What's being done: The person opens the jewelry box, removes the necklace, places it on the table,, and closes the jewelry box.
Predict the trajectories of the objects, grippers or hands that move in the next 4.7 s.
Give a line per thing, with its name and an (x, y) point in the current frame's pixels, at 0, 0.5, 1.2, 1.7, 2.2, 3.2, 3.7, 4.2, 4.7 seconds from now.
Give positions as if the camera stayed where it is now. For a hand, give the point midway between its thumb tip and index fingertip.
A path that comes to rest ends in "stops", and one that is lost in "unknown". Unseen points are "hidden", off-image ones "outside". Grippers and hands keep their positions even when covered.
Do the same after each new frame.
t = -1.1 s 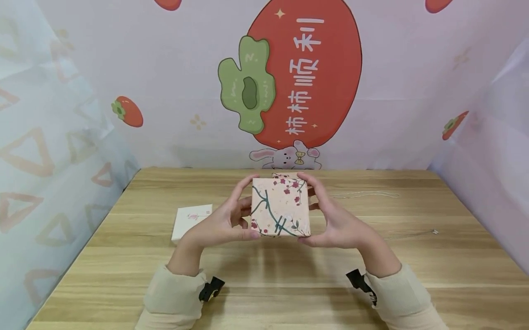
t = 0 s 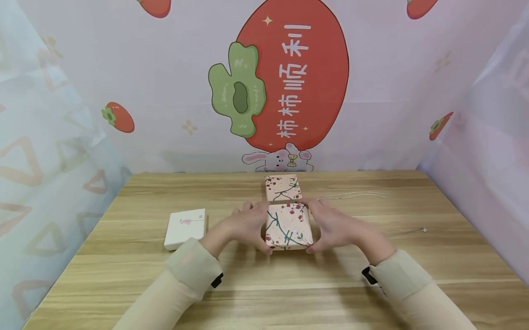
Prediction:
white jewelry box lid: (185, 226) (185, 226) (185, 226) (185, 226) (185, 226) (186, 226) (184, 227) (192, 228) (202, 220)
left hand: (268, 228) (269, 232) (269, 230) (244, 214) (208, 212) (175, 227) (171, 231) (179, 233) (189, 224)
right hand: (298, 225) (299, 229) (298, 229) (284, 210) (242, 207) (194, 222) (193, 226) (201, 229) (212, 221)

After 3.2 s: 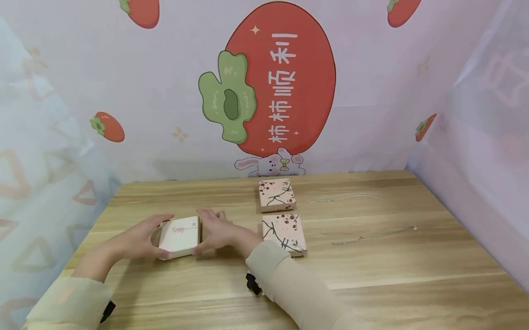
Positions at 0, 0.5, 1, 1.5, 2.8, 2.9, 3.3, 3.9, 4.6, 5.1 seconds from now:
white jewelry box lid: (179, 235) (178, 236) (185, 236) (195, 228) (258, 221) (261, 222) (273, 217) (278, 214) stops
left hand: (168, 236) (164, 240) (172, 242) (182, 232) (244, 224) (248, 224) (254, 219) (260, 217) stops
right hand: (188, 230) (187, 235) (195, 237) (206, 229) (264, 220) (268, 220) (278, 217) stops

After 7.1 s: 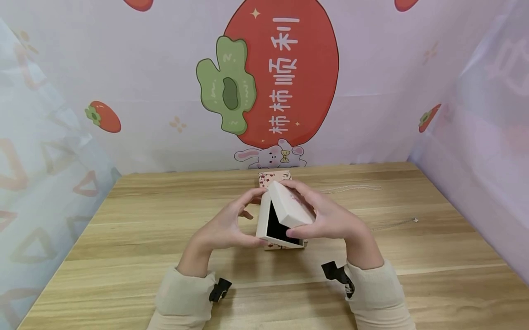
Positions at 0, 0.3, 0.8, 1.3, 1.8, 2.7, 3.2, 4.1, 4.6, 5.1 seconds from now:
white jewelry box lid: (290, 204) (294, 200) (301, 184) (299, 174) (265, 200) (231, 226) (233, 228) (236, 223) stops
white jewelry box base: (273, 225) (276, 224) (269, 201) (257, 194) (238, 184) (235, 187) (238, 189) (243, 191) (253, 198) (257, 205)
black foam insert: (279, 229) (280, 225) (269, 201) (257, 194) (238, 184) (235, 187) (238, 189) (243, 191) (253, 198) (257, 205)
thin silver beaded necklace: hidden hidden (272, 196) (259, 190) (240, 179) (236, 183) (240, 185) (246, 188) (256, 194) (260, 202)
left hand: (265, 217) (264, 217) (248, 204) (236, 198) (219, 189) (213, 194) (215, 195) (222, 197) (232, 201) (242, 209)
right hand: (278, 208) (283, 204) (294, 180) (294, 170) (245, 187) (219, 222) (222, 227) (272, 172) (263, 189) (263, 202)

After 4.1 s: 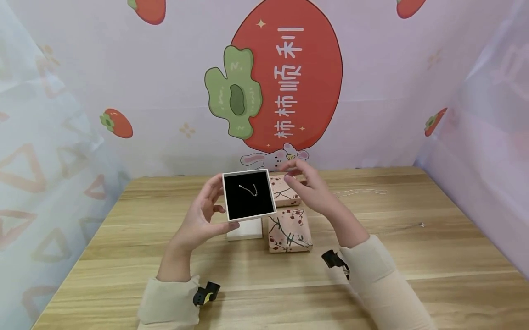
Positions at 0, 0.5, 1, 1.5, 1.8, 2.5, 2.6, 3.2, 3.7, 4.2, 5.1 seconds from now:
white jewelry box base: (249, 194) (258, 201) (263, 208) (267, 215) (266, 214) (262, 215) (263, 216) (275, 237) (283, 262) (292, 281) (284, 289)
black foam insert: (249, 194) (258, 201) (262, 208) (268, 215) (267, 214) (269, 213) (269, 213) (279, 207) (293, 196) (301, 189) (307, 202)
thin silver beaded necklace: (251, 192) (262, 197) (265, 205) (270, 212) (274, 212) (273, 214) (274, 213) (283, 209) (297, 198) (305, 191) (309, 202)
left hand: (228, 200) (238, 204) (247, 212) (251, 217) (249, 217) (249, 217) (250, 218) (262, 233) (271, 263) (279, 282) (262, 293)
right hand: (277, 176) (268, 192) (268, 205) (271, 215) (272, 216) (280, 202) (280, 200) (291, 193) (306, 182) (319, 175) (322, 187)

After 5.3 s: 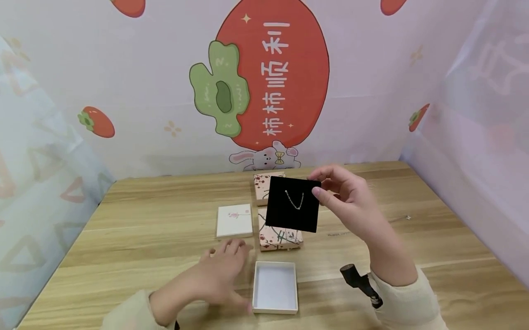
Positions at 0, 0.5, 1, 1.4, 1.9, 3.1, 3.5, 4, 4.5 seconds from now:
black foam insert: (293, 204) (280, 213) (272, 204) (272, 201) (271, 200) (270, 208) (271, 210) (268, 209) (273, 212)
thin silver beaded necklace: (296, 204) (282, 213) (274, 203) (275, 202) (276, 202) (277, 206) (277, 206) (277, 204) (281, 202)
left hand: (251, 275) (259, 215) (255, 206) (259, 204) (262, 208) (260, 211) (260, 212) (258, 210) (262, 212)
right hand: (309, 187) (294, 193) (294, 196) (281, 208) (277, 208) (282, 208) (284, 209) (292, 209) (300, 205)

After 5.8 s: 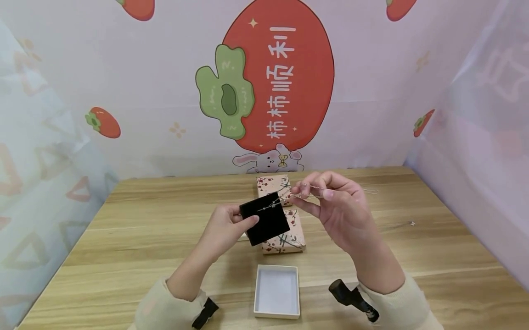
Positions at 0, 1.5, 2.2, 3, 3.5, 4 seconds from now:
black foam insert: (265, 218) (252, 226) (243, 237) (244, 249) stops
thin silver beaded necklace: (287, 195) (369, 197) (341, 256) (373, 272) (377, 272) (382, 272)
left hand: (253, 218) (237, 230) (232, 239) (235, 249) (233, 256) (230, 253)
right hand: (318, 199) (380, 167) (356, 225) (412, 258) unknown

